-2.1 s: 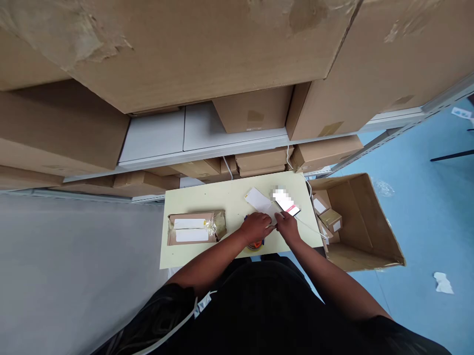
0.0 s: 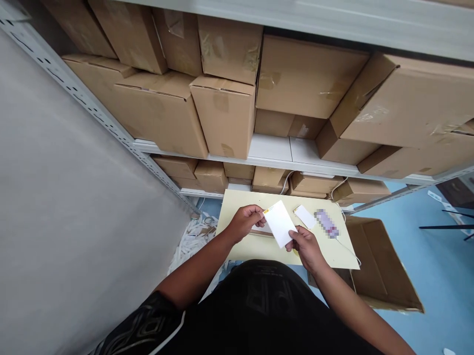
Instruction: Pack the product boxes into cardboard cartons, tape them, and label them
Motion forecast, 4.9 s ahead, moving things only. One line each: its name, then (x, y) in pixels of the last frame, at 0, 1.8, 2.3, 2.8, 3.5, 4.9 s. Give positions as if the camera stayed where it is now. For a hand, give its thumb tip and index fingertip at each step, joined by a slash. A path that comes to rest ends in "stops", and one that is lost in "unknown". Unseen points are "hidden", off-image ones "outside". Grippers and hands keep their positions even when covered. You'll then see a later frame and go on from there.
white adhesive label: (280, 223) (281, 215) (274, 222) (274, 222) (271, 229) (269, 240)
left hand: (265, 214)/(263, 219) (273, 213)/(270, 217) (273, 217)/(272, 219) (274, 216)/(274, 218) (272, 216)/(272, 219) (270, 227)/(270, 228)

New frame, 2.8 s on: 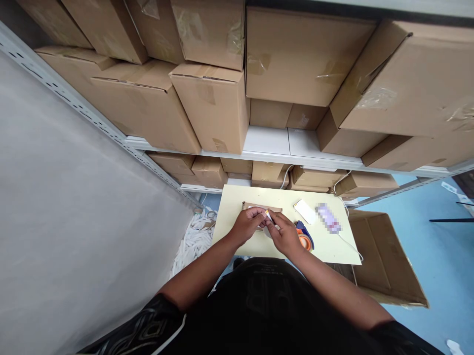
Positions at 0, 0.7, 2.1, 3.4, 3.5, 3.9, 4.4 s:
white adhesive label: (269, 220) (265, 227) (263, 239) (252, 221) (250, 220) (263, 202) (262, 206)
white label backing strip: hidden hidden hidden hidden hidden (192, 232) (181, 239)
left hand: (268, 214)/(268, 216) (266, 214)/(266, 217) (264, 226)/(264, 226) (240, 227)/(240, 228) (233, 227)/(234, 229) (188, 235)/(190, 237) (186, 239)/(182, 239)
right hand: (268, 222)/(264, 209) (267, 221)/(262, 210) (266, 223)/(259, 221) (264, 215)/(265, 220) (265, 212)/(267, 217) (271, 204)/(275, 207) (274, 209)/(278, 212)

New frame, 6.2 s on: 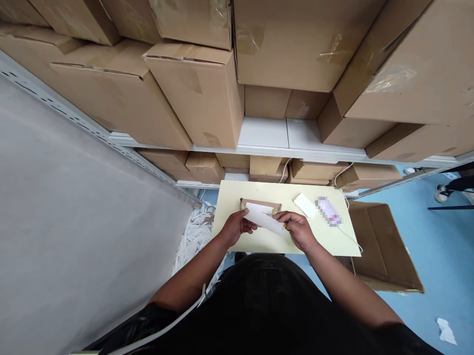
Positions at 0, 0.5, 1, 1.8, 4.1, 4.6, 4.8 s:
white adhesive label: (264, 220) (261, 217) (259, 213) (278, 200) hidden hidden hidden
small taped cardboard carton: (261, 210) (261, 210) (259, 213) (276, 199) hidden hidden hidden
left hand: (249, 209)/(251, 218) (247, 213)/(246, 219) (248, 209)/(245, 206) (255, 197)/(256, 189) (274, 239)/(272, 238) outside/(273, 350) outside
right hand: (286, 227)/(280, 222) (277, 219)/(278, 222) (273, 216)/(276, 215) (307, 213)/(303, 210) unknown

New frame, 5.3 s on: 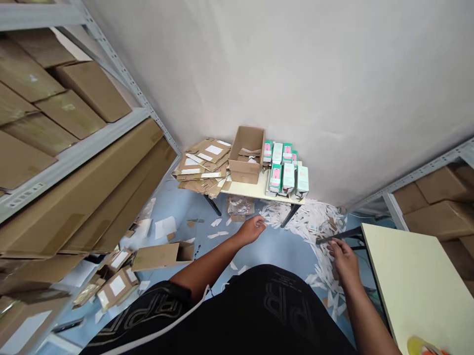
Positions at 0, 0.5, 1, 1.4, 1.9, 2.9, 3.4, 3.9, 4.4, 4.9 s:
green product box: (276, 177) (276, 177) (276, 177) (274, 171) (279, 164) (439, 266) (438, 270) (457, 276) (455, 279) (460, 277)
left hand: (266, 224)/(265, 222) (251, 208)/(250, 207) (273, 187)/(268, 178) (280, 181)/(271, 170) (275, 166)/(274, 162) (413, 248)/(417, 244) (430, 263)/(452, 264) (465, 269)/(465, 264) (448, 274)/(449, 276) (443, 264)/(458, 269)
right hand: (332, 241)/(330, 239) (302, 205)/(301, 206) (300, 189)/(298, 190) (304, 197)/(302, 200) (295, 192)/(294, 196) (422, 265)/(436, 271) (405, 266)/(420, 278) (438, 276)/(456, 291) (442, 279)/(446, 285) (451, 293)/(460, 301)

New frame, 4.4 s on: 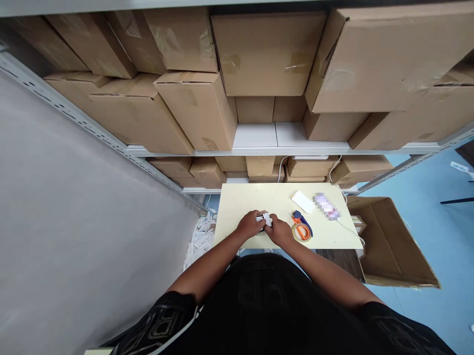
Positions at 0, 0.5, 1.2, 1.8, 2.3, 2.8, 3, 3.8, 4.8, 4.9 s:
green product box: (265, 221) (263, 219) (267, 218) (261, 218) (254, 222) (254, 222) (254, 222) (254, 222) (260, 211) (261, 211)
white cylindrical bottle: hidden (264, 221) (268, 222) (249, 204) (259, 208) (258, 212) (256, 211) (255, 216) (271, 207) (272, 209)
left hand: (262, 221)/(262, 215) (255, 221)/(257, 209) (266, 229)/(265, 218) (236, 199)/(236, 191) (239, 201)/(237, 190) (252, 207)/(246, 193) (254, 208)/(250, 195) (257, 222)/(258, 202) (260, 215)/(258, 217) (260, 215)/(258, 217)
right hand: (266, 223)/(269, 218) (274, 222)/(276, 213) (266, 232)/(267, 213) (264, 224)/(270, 204) (273, 212)/(275, 205) (264, 232)/(270, 212) (262, 228)/(264, 212) (271, 207)/(270, 192) (271, 209)/(282, 193) (269, 214)/(278, 197)

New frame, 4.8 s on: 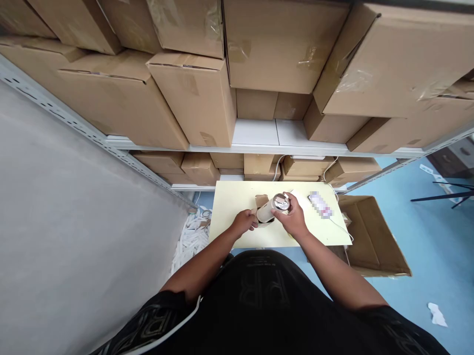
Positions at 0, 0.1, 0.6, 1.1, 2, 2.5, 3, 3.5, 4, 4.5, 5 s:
green product box: (261, 211) (261, 212) (264, 215) (266, 212) (268, 216) (267, 216) (266, 216) (268, 215) (266, 219) (235, 193) (232, 191)
white cylindrical bottle: (273, 208) (274, 209) (267, 215) (267, 214) hidden hidden hidden hidden hidden hidden hidden
left hand: (260, 216)/(258, 217) (260, 215)/(257, 217) (261, 216)/(259, 218) (265, 219)/(261, 210) (263, 222)/(267, 218) (263, 226)/(265, 221) (264, 224)/(265, 223) (264, 224)/(267, 219) (261, 230)/(260, 213) (235, 203)/(235, 191) (223, 203)/(222, 195)
right hand: (274, 210)/(284, 193) (271, 214)/(280, 197) (265, 225)/(265, 207) (273, 220)/(273, 209) (272, 224)/(273, 216) (271, 222)/(273, 219) (271, 222)/(273, 219) (273, 224)/(272, 217) (267, 234)/(266, 219) (239, 209)/(238, 196) (242, 207)/(245, 199)

